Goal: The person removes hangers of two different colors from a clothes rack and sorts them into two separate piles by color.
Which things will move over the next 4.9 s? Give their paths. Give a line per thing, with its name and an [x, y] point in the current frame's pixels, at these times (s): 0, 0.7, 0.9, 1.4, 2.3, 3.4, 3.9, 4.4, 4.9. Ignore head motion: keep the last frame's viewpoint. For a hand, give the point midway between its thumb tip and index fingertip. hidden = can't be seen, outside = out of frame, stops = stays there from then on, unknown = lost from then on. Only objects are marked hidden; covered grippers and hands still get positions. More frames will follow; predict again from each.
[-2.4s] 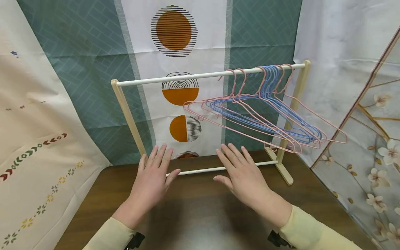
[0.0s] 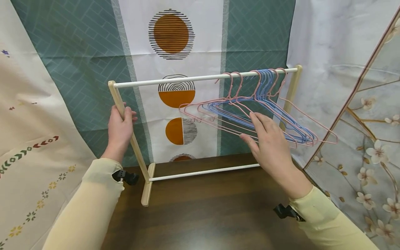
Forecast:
pink wire hanger: [230, 115] [230, 115] [230, 115] [226, 116] [221, 117] [208, 138] [196, 169] [185, 188] [177, 202]
right hand: [245, 125] [251, 125] [253, 126] [258, 137] [262, 140] [260, 150] [247, 169] [233, 184] [221, 195]

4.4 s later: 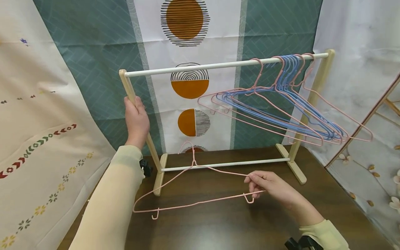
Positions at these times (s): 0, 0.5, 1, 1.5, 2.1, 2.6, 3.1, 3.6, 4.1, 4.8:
pink wire hanger: [196, 183] [188, 196] [182, 202] [179, 204] [178, 205] [177, 207] [177, 210] stops
right hand: [247, 181] [233, 192] [225, 199] [220, 201] [220, 203] [219, 204] [222, 197] [260, 152] [313, 131] [313, 132]

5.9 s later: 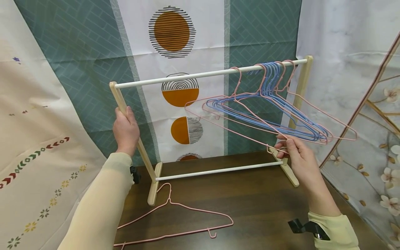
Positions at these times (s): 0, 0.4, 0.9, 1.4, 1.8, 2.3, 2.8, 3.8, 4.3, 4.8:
pink wire hanger: [236, 114] [238, 107] [223, 123] [210, 145] [197, 166] [187, 189] [177, 202] [171, 214] [169, 217] [169, 219]
right hand: [280, 139] [285, 137] [279, 142] [267, 154] [253, 166] [240, 184] [224, 198] [215, 210] [212, 215] [212, 218]

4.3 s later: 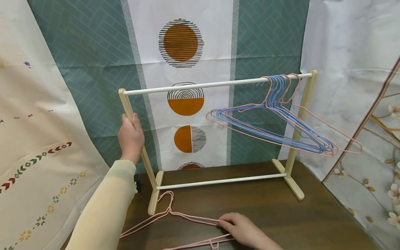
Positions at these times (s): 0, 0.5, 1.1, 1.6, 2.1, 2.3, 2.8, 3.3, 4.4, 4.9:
pink wire hanger: [265, 124] [265, 124] [265, 124] [265, 124] [265, 124] [265, 124] [265, 124] [265, 122] [257, 124] [247, 125]
right hand: [216, 226] [215, 229] [221, 227] [224, 217] [259, 170] [282, 158] [332, 144] [329, 147] [304, 150] [301, 152]

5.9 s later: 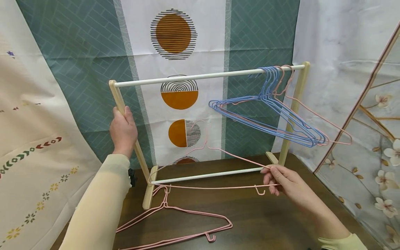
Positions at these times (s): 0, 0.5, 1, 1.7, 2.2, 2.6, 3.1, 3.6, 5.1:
pink wire hanger: [207, 167] [189, 194] [177, 206] [170, 216] [169, 219] [168, 221] [167, 223] stops
right hand: [264, 172] [244, 190] [229, 201] [216, 209] [215, 213] [213, 216] [215, 219] [228, 187] [313, 136]

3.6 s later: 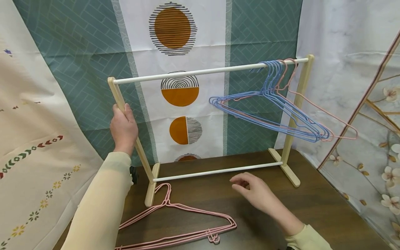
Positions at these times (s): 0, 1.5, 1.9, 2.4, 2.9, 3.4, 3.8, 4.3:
blue wire hanger: [262, 110] [262, 110] [259, 109] [254, 111] [253, 112] [251, 112] [255, 106] [252, 115]
right hand: [230, 185] [317, 132] [312, 134] [297, 139] [286, 141] [290, 135] [297, 131] [300, 139]

